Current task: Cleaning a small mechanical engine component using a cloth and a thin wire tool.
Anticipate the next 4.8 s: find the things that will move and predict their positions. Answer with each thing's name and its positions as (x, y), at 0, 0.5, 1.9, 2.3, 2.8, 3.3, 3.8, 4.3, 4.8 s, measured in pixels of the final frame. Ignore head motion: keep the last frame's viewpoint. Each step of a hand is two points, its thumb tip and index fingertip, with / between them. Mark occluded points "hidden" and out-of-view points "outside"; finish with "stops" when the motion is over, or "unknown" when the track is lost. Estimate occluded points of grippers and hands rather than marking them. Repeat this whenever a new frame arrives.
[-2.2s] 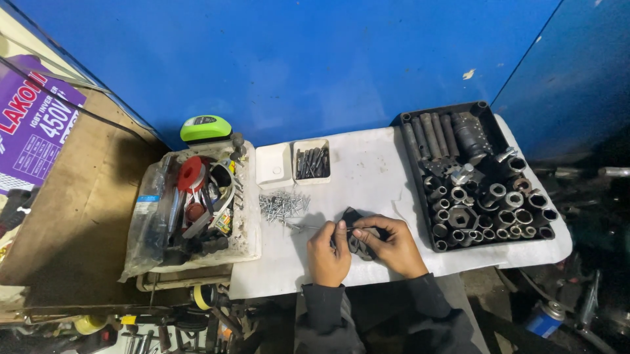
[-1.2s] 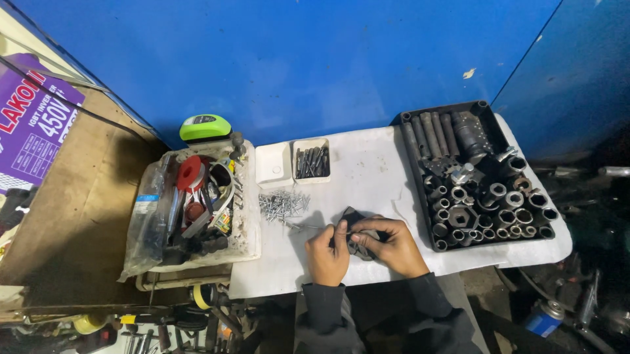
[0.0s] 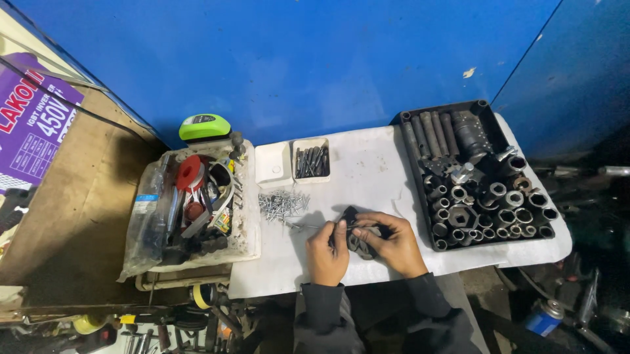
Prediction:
thin dark drill bit: (349, 227) (351, 230) (350, 228) (350, 230) (352, 229) (351, 230) (332, 230) (339, 223) (349, 220)
left hand: (344, 220)/(345, 236) (343, 222)/(343, 242) (340, 225)/(345, 233) (341, 222)/(340, 249) (339, 224)/(340, 248) (341, 224)/(345, 241) (331, 222)/(336, 224) (337, 224)/(339, 223) (347, 225)/(353, 222)
right hand: (353, 235)/(354, 219) (354, 239)/(353, 216) (353, 236)/(353, 215) (353, 238)/(352, 220) (354, 237)/(353, 219) (353, 238)/(352, 221) (354, 232)/(354, 219) (361, 225)/(362, 218) (365, 215)/(368, 210)

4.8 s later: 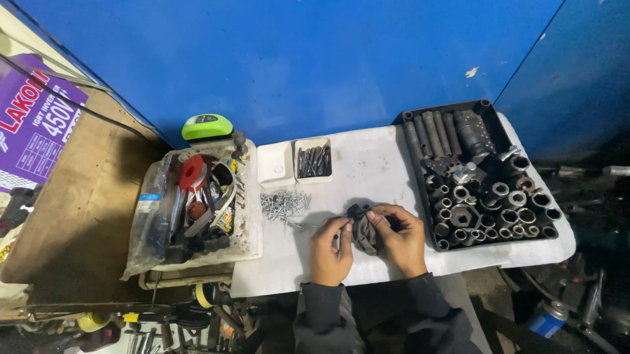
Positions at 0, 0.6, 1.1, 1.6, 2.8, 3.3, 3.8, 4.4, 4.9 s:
left hand: (348, 225)/(354, 222) (352, 228)/(357, 224) (351, 228)/(352, 222) (348, 225)/(354, 219) (347, 224)/(351, 228) (350, 226)/(353, 228) (346, 223)/(348, 243) (352, 226)/(353, 227) (349, 226)/(352, 231)
right hand: (366, 215)/(370, 210) (362, 225)/(363, 210) (361, 223)/(360, 222) (359, 232)/(356, 224) (355, 232)/(351, 228) (357, 227)/(356, 233) stops

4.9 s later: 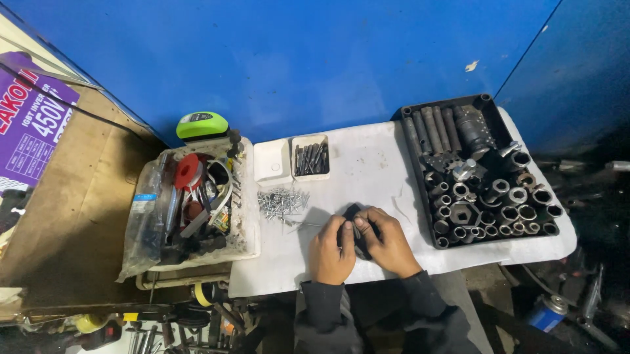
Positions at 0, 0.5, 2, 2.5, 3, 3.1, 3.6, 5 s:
thin dark drill bit: (351, 220) (350, 220) (331, 218) (315, 199) hidden hidden hidden hidden
small metal drill bit: hidden hidden hidden hidden hidden hidden (281, 227) (356, 222)
left hand: (348, 223)/(351, 228) (345, 221)/(349, 230) (322, 217)/(329, 220) (320, 202)/(320, 203) (316, 194)/(315, 185) (311, 203)/(311, 196) (289, 238)/(289, 226) (348, 224)/(355, 217)
right hand: (356, 220)/(356, 228) (355, 222)/(355, 228) (368, 215)/(365, 214) (365, 216)/(363, 215) (364, 215)/(363, 216) (364, 215)/(362, 217) (362, 218)/(362, 215) (367, 215)/(362, 213)

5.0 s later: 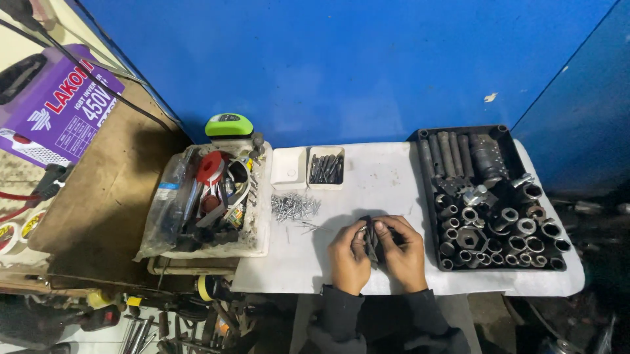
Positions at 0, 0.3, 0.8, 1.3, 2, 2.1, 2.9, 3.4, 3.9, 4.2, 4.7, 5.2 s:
left hand: (357, 230)/(365, 224) (362, 229)/(360, 231) (353, 230)/(354, 220) (363, 233)/(364, 221) (358, 230)/(360, 245) (355, 228)/(358, 241) (360, 236)/(361, 229) (357, 230)/(359, 246) (359, 235)/(359, 236) (360, 230)/(356, 250) (360, 238)/(361, 230) (357, 234)/(354, 220)
right hand: (376, 223)/(371, 220) (374, 225)/(374, 219) (383, 220)/(388, 218) (373, 225)/(375, 224) (369, 240)/(365, 232) stops

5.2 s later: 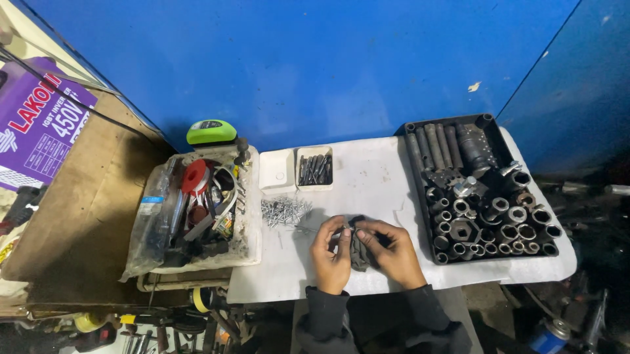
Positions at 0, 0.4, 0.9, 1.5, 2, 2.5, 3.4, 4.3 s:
left hand: (348, 233)/(344, 219) (343, 235)/(338, 219) (357, 239)/(355, 224) (355, 237)/(352, 223) (350, 235)/(355, 223) (351, 233)/(352, 231) (352, 228)/(354, 238) (346, 229)/(348, 222)

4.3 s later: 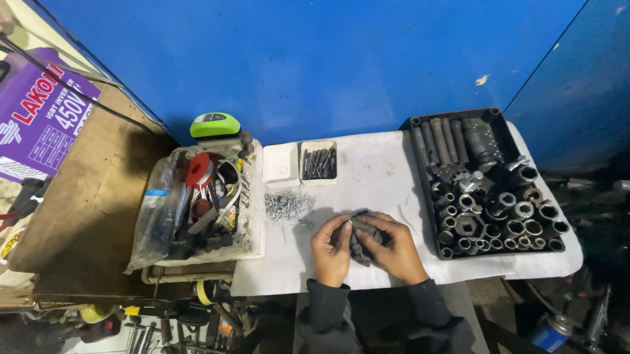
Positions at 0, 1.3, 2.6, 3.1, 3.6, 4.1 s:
thin silver drill bit: (308, 223) (308, 223) (308, 223) (308, 223) (324, 219) (361, 239)
left hand: (351, 224)/(353, 216) (353, 224)/(362, 218) (333, 193)/(326, 184) (315, 232)/(317, 223) (340, 217)/(340, 218) (359, 227)/(364, 226)
right hand: (357, 237)/(356, 222) (365, 231)/(364, 225) (367, 227)/(371, 229) (366, 226)/(369, 229) (368, 224)/(371, 226) (368, 232)/(366, 227)

